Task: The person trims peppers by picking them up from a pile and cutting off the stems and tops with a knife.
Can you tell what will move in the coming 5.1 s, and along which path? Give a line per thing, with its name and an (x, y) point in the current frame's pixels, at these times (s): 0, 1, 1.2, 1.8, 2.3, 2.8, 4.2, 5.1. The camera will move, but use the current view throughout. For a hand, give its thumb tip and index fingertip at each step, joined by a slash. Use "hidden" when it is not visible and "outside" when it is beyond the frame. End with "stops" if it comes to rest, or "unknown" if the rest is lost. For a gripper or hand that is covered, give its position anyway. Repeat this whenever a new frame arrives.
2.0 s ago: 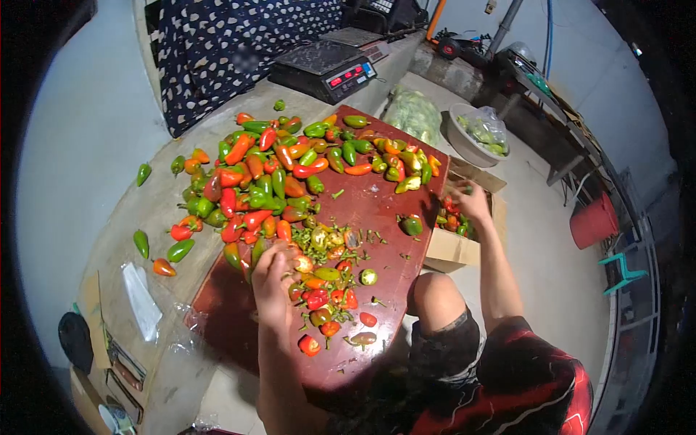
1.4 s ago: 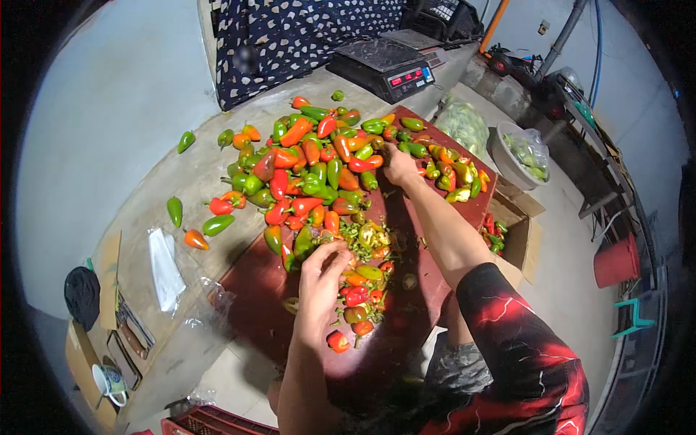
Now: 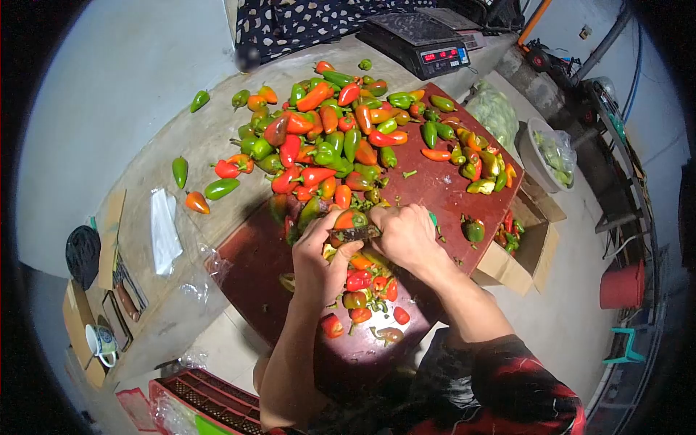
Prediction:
green-handled knife: (364, 233) hidden hidden (390, 225) (380, 228) (364, 244) (361, 247) (556, 220)
orange and green pepper: (349, 222) (338, 220) (327, 237) hidden hidden hidden (344, 253) hidden
slender red pepper: (436, 154) (436, 154) (432, 153) (351, 224) (349, 242) (350, 252) (346, 230) hidden
left hand: (356, 242)/(341, 214) (338, 233)/(329, 199) (325, 226)/(325, 206) (336, 222)/(345, 221) (363, 246)/(352, 243) (366, 250)/(355, 244) (346, 227)/(347, 225) (347, 233)/(345, 218)
right hand: (376, 229)/(380, 225) (459, 165)/(463, 158) (447, 158)/(442, 145) (367, 240)/(351, 231) (383, 232)/(394, 222) (373, 238)/(376, 234) (338, 279)/(338, 208) (540, 223)/(567, 206)

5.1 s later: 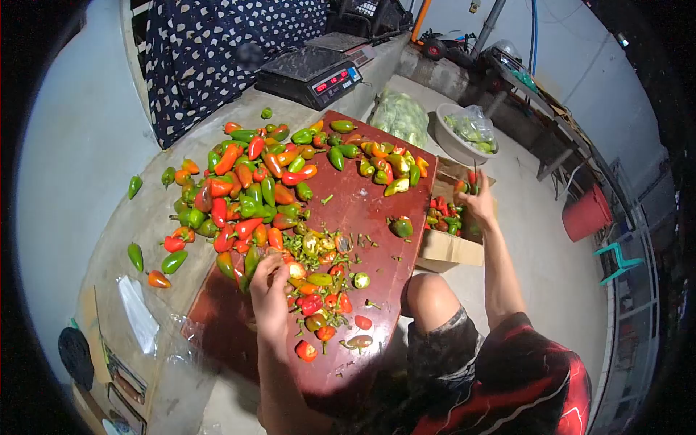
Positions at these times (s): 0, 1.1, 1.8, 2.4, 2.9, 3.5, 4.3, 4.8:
green-handled knife: (475, 187) hidden (311, 239) (309, 264) (313, 218) (298, 215) (298, 268) (297, 255)
glossy green pepper: (336, 158) (332, 155) (267, 261) (289, 265) (244, 267) (264, 292) (277, 287) (276, 281)
dark red pepper with green patch: (285, 221) (285, 221) (285, 221) (285, 221) (285, 221) (288, 222) (285, 266) (286, 264)
left hand: (281, 265)/(278, 255) (298, 273)/(290, 264) (276, 259)/(261, 248) (309, 269)/(291, 258) (257, 269)/(246, 251) (252, 269)/(256, 267) (296, 273)/(282, 265) (295, 268)/(280, 260)
right hand: (461, 196)/(482, 170) (333, 166)/(341, 148) (305, 250)/(311, 241) (307, 261)/(313, 257) (314, 223)/(318, 217) (293, 233)/(291, 212) (304, 260)/(308, 259) (302, 249)/(306, 247)

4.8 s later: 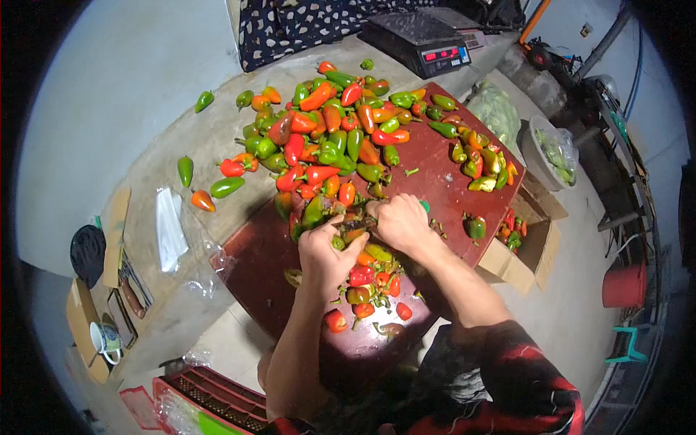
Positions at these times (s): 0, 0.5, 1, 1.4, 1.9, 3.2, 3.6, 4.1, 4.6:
green-handled knife: (368, 222) (387, 187) (333, 204) (396, 191) (387, 210) (414, 196) (385, 213) (400, 202) (372, 228)
glossy green pepper: (337, 243) (322, 256) (286, 247) (290, 247) hidden (335, 261) hidden hidden hidden
dark red pepper with green patch: (352, 227) (304, 217) (287, 226) (283, 221) (340, 243) hidden (336, 235) (338, 244) (339, 246)
orange pepper with green shoulder: hidden hidden hidden (366, 205) (360, 236) (340, 223) (361, 230) (357, 230) (357, 238)
left hand: (363, 236)/(349, 222) (320, 221)/(306, 196) (261, 214)/(249, 208) (271, 210)/(264, 203) (367, 244)/(353, 226) (325, 214)/(342, 210) (367, 237)/(346, 220) (368, 243)/(352, 238) (366, 243)/(357, 232)
right hand: (376, 217)/(380, 216) (386, 197)/(393, 192) (342, 221)/(341, 202) (381, 209)/(386, 197) (366, 218)/(367, 225) (391, 191)/(383, 194) (359, 239)/(356, 221) (385, 222)/(392, 213) (377, 230)/(384, 223)

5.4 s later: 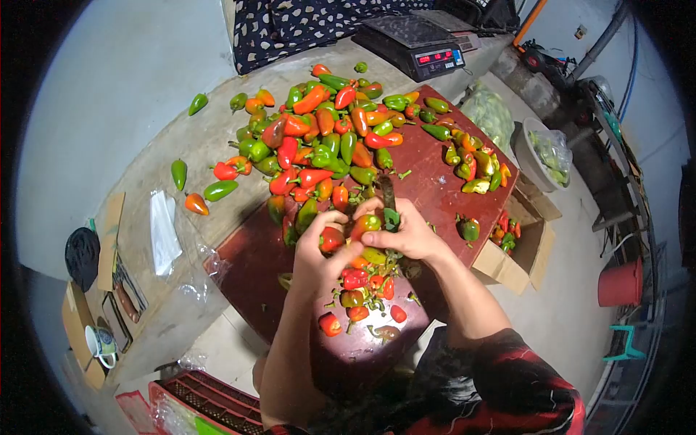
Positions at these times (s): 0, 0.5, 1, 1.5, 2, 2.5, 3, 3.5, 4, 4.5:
green-handled knife: (390, 213) (345, 233) (487, 255) (548, 262) (434, 193) (381, 212) (368, 230) (364, 230) (398, 190) (388, 200)
glossy green pepper: hidden (340, 254) (425, 241) hidden hidden hidden hidden hidden hidden hidden
dark red pepper with green patch: (331, 238) (324, 235) (399, 199) hidden hidden hidden hidden hidden hidden hidden
orange pepper with green shoulder: (365, 226) (395, 209) (423, 193) hidden hidden hidden hidden hidden hidden hidden
large green and orange pepper: (306, 215) (306, 215) (306, 215) (306, 215) (306, 215) (313, 222) (330, 219) (346, 227) (359, 247) (347, 250)
left hand: (356, 241)/(345, 222) (301, 220)/(328, 207) (323, 220)/(339, 208) (274, 217)/(275, 209) (313, 244)/(296, 218) (327, 234)/(306, 215) (342, 221)/(335, 203) (364, 238)/(349, 217) (370, 260)/(361, 229) (256, 221)/(259, 216)
right hand: (360, 239)/(355, 217) (329, 268)/(331, 209) (403, 214)/(404, 187) (547, 232)/(548, 235) (428, 205)/(427, 181) (381, 218)/(376, 202) (345, 246)/(354, 235) (363, 230)/(373, 225) (398, 191)/(404, 188) (383, 204)/(391, 199)

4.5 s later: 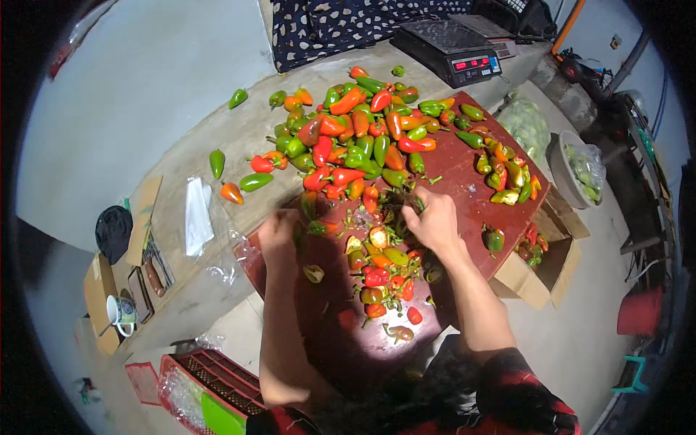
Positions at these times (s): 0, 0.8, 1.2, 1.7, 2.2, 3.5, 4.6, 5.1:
green-handled knife: (414, 203) (381, 230) (396, 222) (382, 227) (419, 189) (399, 219) (412, 195) (404, 215)
large green and orange pepper: (371, 248) (358, 250) (362, 244) (369, 265) (371, 273) hidden hidden hidden
small orange pepper: (329, 227) (362, 218) (376, 230) (379, 241) (384, 254) hidden hidden hidden
small green pepper: (315, 228) hidden hidden (368, 221) (373, 233) hidden (347, 240) (360, 237)
olive and orange pepper: (309, 204) (309, 204) (309, 204) (309, 204) (309, 204) (349, 228) (363, 232) (377, 233)
left hand: (287, 213)/(290, 209) (343, 218)/(357, 213) (382, 236)/(378, 220) (374, 231)/(383, 228) (378, 242)/(387, 239) (365, 235)/(352, 215) (372, 240)/(355, 236) (386, 243)/(369, 229)
right hand: (410, 207)/(418, 203) (385, 229)/(393, 221) (389, 226)/(397, 221) (385, 226)/(398, 221) (425, 190)/(428, 189) (379, 233)/(387, 211) (414, 202)/(418, 199) (379, 238)/(379, 223)

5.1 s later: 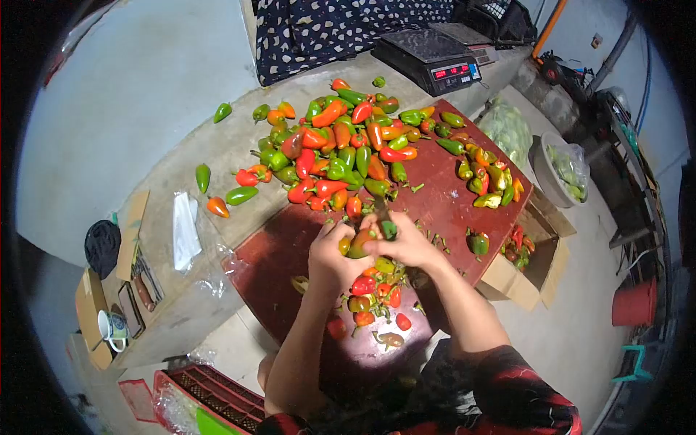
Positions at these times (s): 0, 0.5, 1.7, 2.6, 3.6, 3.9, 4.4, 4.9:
green-handled knife: (386, 223) (401, 219) (556, 235) (394, 168) (359, 248) (390, 202) (383, 229) (393, 219)
olive and orange pepper: (361, 241) (368, 228) hidden hidden hidden hidden hidden hidden
plump red-orange pepper: (375, 167) (375, 167) (375, 167) (380, 168) (342, 239) (348, 253) (351, 241) (348, 223)
left hand: (370, 251)/(353, 238) (327, 212)/(356, 218) (321, 212)/(338, 196) (341, 225)/(347, 219) (366, 246)/(355, 235) (366, 258)/(355, 251) (364, 247)/(350, 222) (356, 236)/(339, 205)
right hand: (363, 246)/(362, 232) (379, 243)/(378, 214) (548, 233)/(572, 223) (382, 176)/(393, 161) (371, 238)/(376, 239) (396, 204)/(399, 204) (350, 254)/(356, 229) (364, 243)/(357, 209)

